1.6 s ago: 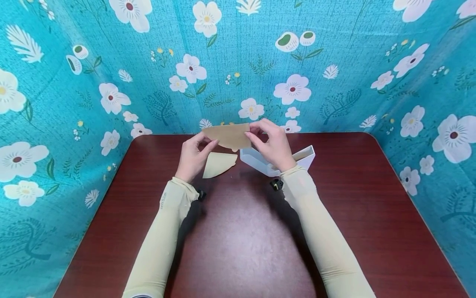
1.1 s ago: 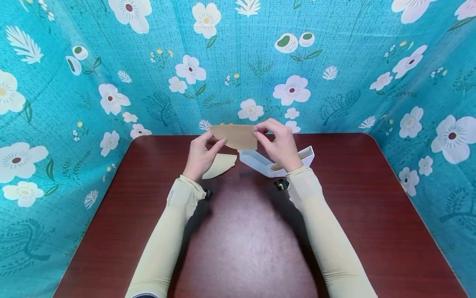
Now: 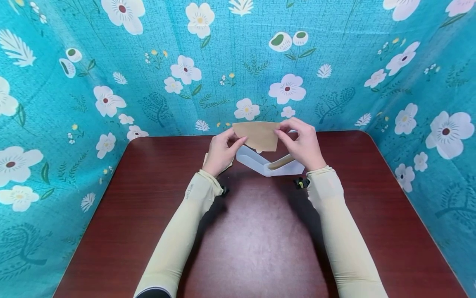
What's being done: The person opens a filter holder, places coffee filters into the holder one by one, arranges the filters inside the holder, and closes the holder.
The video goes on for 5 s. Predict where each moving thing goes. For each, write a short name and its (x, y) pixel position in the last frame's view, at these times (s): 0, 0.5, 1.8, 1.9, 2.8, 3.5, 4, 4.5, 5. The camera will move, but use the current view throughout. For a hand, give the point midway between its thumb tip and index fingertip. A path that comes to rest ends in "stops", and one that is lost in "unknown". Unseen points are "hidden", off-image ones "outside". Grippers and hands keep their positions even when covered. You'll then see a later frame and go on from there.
brown paper coffee filter: (258, 136) (261, 137) (263, 134) (263, 132) (266, 133) (268, 133) (270, 132) stops
left hand: (248, 140) (251, 141) (255, 142) (256, 142) (258, 143) (259, 147) stops
right hand: (279, 131) (279, 128) (282, 127) (283, 126) (282, 124) (284, 122) (286, 123) (282, 117) (286, 117)

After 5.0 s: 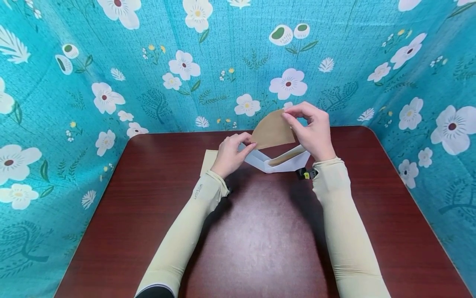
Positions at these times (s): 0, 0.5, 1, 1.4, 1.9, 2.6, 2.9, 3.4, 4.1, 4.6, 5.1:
brown paper coffee filter: (273, 130) (274, 129) (275, 130) (275, 131) (277, 132) (284, 134) (287, 136) (290, 141) (293, 147) stops
left hand: (259, 144) (258, 139) (258, 141) (258, 139) (258, 139) (269, 137) (274, 138) (279, 141) (283, 146) (284, 148) (284, 151)
right hand: (287, 113) (294, 114) (293, 111) (294, 112) (297, 115) (303, 118) (305, 122) (310, 128) (314, 133) (312, 137) (310, 141)

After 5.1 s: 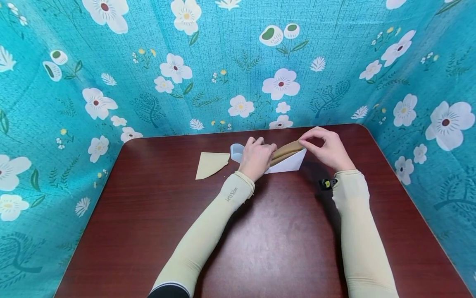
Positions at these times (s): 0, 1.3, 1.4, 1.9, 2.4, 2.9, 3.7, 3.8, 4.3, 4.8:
left hand: (278, 151) (280, 155) (280, 155) (280, 156) (281, 155) (276, 149) (220, 137) (217, 138) (204, 154) (207, 165)
right hand: (304, 141) (302, 147) (302, 147) (302, 147) (302, 147) (298, 143) (260, 139) (255, 139) (233, 147) (232, 151)

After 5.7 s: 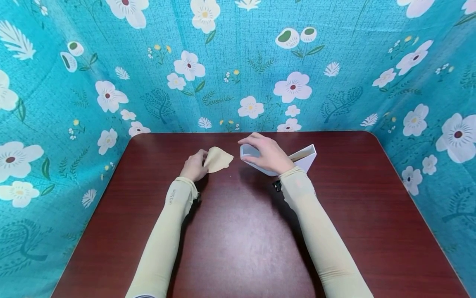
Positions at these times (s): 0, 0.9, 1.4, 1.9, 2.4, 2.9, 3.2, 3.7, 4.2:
brown paper coffee filter: (218, 159) (216, 150) (215, 139) (223, 137) (230, 137) (246, 135) (257, 134) (265, 133) (268, 134)
left hand: (211, 160) (210, 159) (208, 149) (217, 146) (223, 146) (233, 142) (241, 141) (247, 135) (250, 135)
right hand: (244, 151) (244, 149) (244, 139) (242, 131) (248, 132) (264, 131) (275, 131) (284, 134) (284, 128)

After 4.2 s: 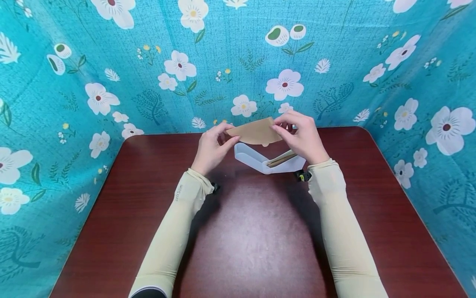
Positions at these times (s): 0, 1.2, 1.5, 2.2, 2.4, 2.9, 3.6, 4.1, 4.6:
brown paper coffee filter: (257, 132) (259, 134) (260, 134) (259, 133) (260, 133) (262, 133) (264, 131) (266, 133) (268, 132)
left hand: (242, 134) (247, 139) (251, 138) (252, 139) (252, 141) (253, 139) (252, 138) (255, 141) (255, 141)

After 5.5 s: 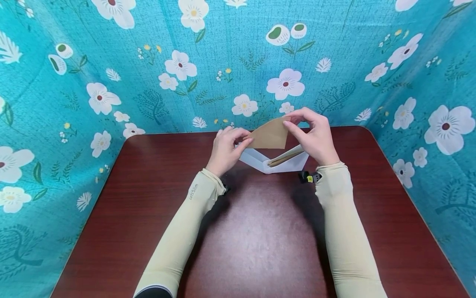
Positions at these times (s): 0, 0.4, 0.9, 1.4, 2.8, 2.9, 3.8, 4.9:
brown paper coffee filter: (271, 135) (272, 135) (279, 137) (288, 139) (291, 147) (291, 148) (292, 150) (292, 151)
left hand: (257, 138) (259, 138) (265, 138) (278, 139) (284, 146) (284, 147) stops
right hand: (289, 120) (291, 120) (297, 122) (307, 125) (309, 137) (309, 137) (305, 144) (304, 143)

